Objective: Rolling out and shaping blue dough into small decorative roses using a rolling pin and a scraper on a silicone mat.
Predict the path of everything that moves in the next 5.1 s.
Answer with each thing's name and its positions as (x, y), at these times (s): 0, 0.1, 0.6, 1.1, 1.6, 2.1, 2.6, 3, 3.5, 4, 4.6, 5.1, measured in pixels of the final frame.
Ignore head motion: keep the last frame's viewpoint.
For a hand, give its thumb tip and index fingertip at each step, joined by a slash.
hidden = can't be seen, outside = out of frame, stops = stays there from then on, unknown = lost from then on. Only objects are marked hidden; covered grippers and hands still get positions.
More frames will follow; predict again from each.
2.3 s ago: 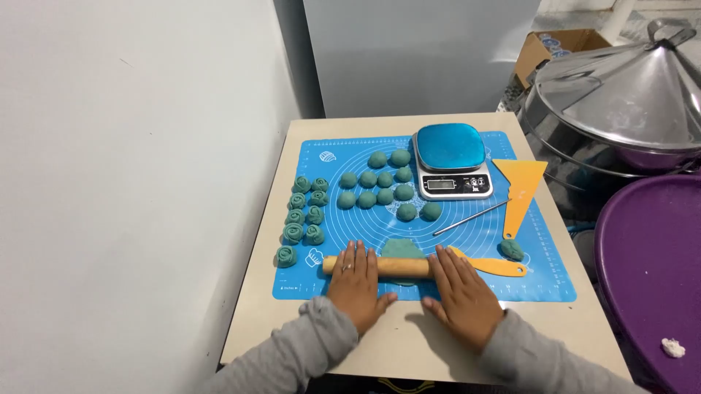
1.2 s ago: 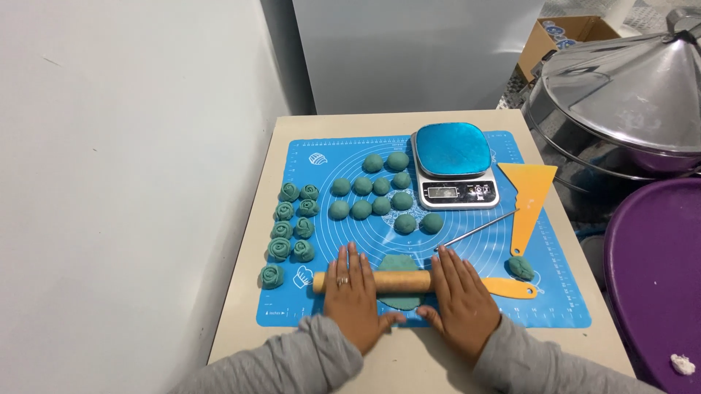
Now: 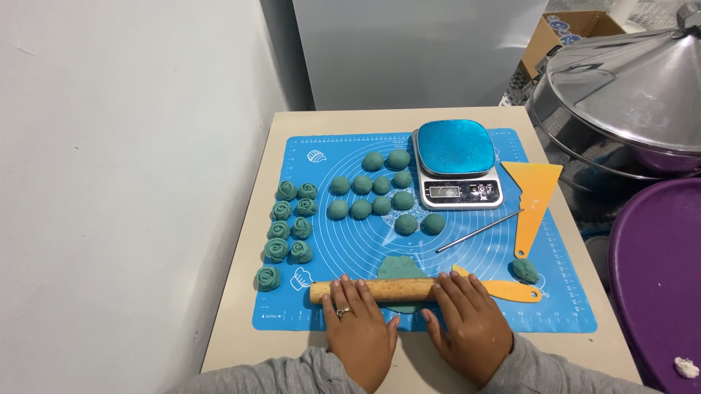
wooden rolling pin: (386, 290) (385, 289) (386, 278) (386, 271) (387, 292) (387, 281) (387, 275) (387, 295) (390, 283) (390, 270) (388, 273) (389, 295)
left hand: (398, 319)/(360, 279) (399, 318)/(360, 276) (410, 308)/(368, 266) (412, 312)/(368, 256) (413, 340)/(365, 292) (410, 324)/(369, 271) (413, 307)/(372, 257) (411, 338)/(369, 291) (414, 314)/(369, 270) (407, 295)/(374, 249) (414, 303)/(372, 254) (418, 330)/(371, 293)
right hand: (423, 315)/(432, 285) (422, 317)/(432, 284) (419, 308)/(431, 266) (416, 305)/(431, 257) (415, 328)/(436, 291) (417, 314)/(433, 269) (424, 299)/(436, 265) (418, 332)/(445, 293) (416, 315)/(442, 271) (421, 301)/(439, 254) (423, 300)/(437, 256) (417, 326)/(445, 289)

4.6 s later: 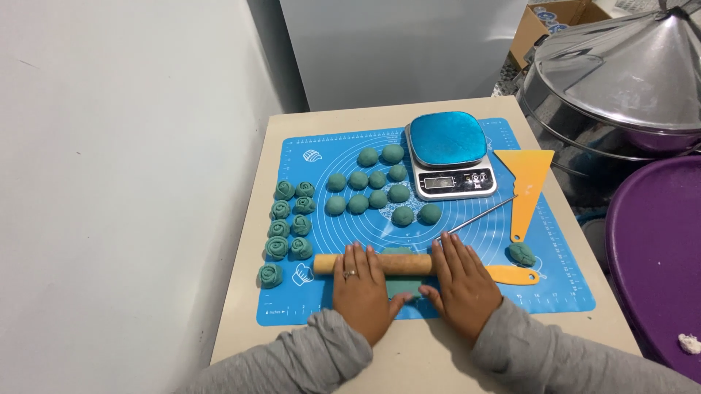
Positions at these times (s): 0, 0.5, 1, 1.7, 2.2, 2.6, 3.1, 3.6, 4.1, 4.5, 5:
wooden rolling pin: (386, 264) (388, 285) (387, 277) (385, 266) (385, 267) (385, 269) (386, 263) (388, 274) (384, 253) (385, 259) (389, 276)
left hand: (413, 292)/(369, 247) (418, 318)/(369, 284) (414, 302)/(368, 268) (409, 289)/(370, 250) (408, 292)/(369, 250) (406, 289)/(369, 265) (407, 303)/(360, 250) (410, 311)/(363, 274) (401, 281)/(362, 241) (404, 288)/(364, 243) (409, 312)/(367, 273)
right hand: (420, 288)/(432, 245) (416, 313)/(441, 276) (414, 305)/(436, 264) (419, 287)/(429, 246) (417, 287)/(429, 247) (419, 291)/(426, 256) (414, 293)/(430, 248) (416, 302)/(433, 264) (416, 270)/(424, 238) (422, 281)/(426, 242) (416, 307)/(431, 266)

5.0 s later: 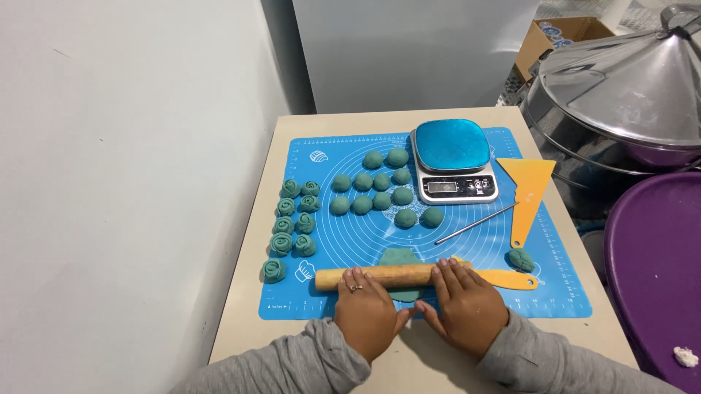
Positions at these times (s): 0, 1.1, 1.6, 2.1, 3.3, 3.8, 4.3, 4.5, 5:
wooden rolling pin: (391, 276) (388, 244) (388, 260) (391, 282) (394, 294) (389, 267) (358, 273) (343, 272) (323, 265)
left hand: (409, 312)/(370, 272) (401, 266)/(368, 227) (385, 260)/(367, 254) (406, 308)/(358, 272) (420, 348)/(358, 285) (383, 276)/(377, 251) (361, 286)/(342, 277) (343, 284)/(327, 277) (314, 273)/(307, 260)
right hand: (417, 307)/(433, 268) (416, 264)/(428, 228) (433, 273)/(429, 247) (433, 297)/(438, 280) (436, 330)/(444, 297) (433, 273)/(433, 249) (446, 256)/(440, 239) (459, 243)/(456, 229) (516, 227)/(520, 229)

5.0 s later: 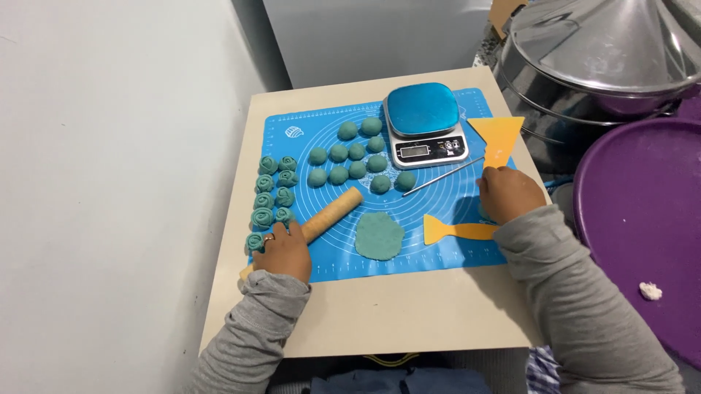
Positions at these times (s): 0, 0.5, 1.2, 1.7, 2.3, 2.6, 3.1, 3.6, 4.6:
irregular lump of blue-green dough: (487, 209) (477, 206) (459, 192) (459, 191) (458, 189) (458, 194) (455, 192) (453, 187) (370, 201)
left hand: (296, 241)/(290, 230) (377, 247)/(361, 219) (407, 290)/(409, 243) (409, 299)/(404, 246) unknown
right hand: (483, 181)/(488, 182) (475, 202)/(487, 204) (455, 198)/(447, 182) (461, 192)/(450, 189) (463, 191)/(450, 177) (469, 191)/(461, 183) (468, 190)/(460, 176) (463, 187)/(463, 177) (378, 198)/(379, 195)

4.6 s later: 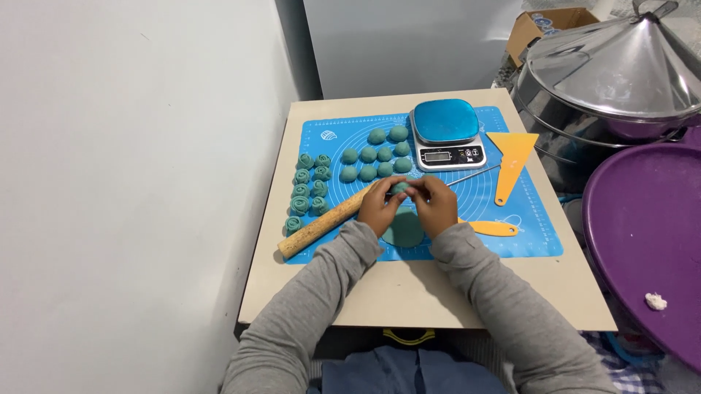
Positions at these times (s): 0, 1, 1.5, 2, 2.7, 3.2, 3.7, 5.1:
irregular lump of blue-green dough: (401, 189) (407, 207) stops
left hand: (407, 193)/(405, 176) (407, 205)/(408, 204) (410, 210)/(409, 208) (413, 214)/(414, 202) (410, 217)/(411, 208) (414, 219)/(412, 208) (415, 215)/(413, 202) (411, 218)/(414, 194)
right hand: (408, 188)/(409, 184) (412, 211)/(417, 213) (421, 211)/(406, 203) (416, 209)/(417, 213) (413, 209)/(412, 211) (415, 209)/(409, 206) (410, 206)/(417, 216) (413, 208)/(409, 199)

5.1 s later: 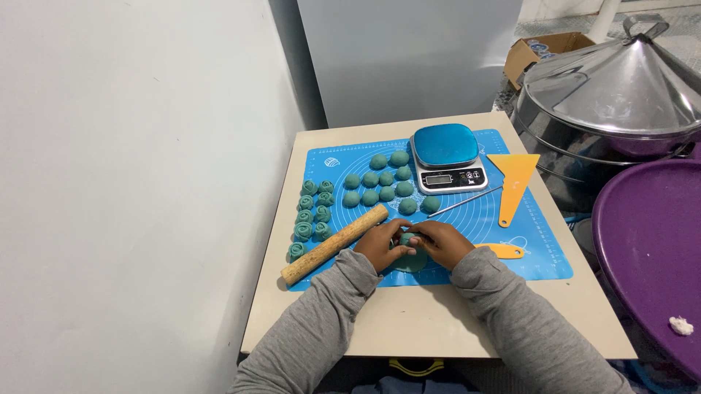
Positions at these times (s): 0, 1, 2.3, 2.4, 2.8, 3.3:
right hand: (411, 238)/(407, 228) (418, 233)/(410, 221) (414, 233)/(419, 243) stops

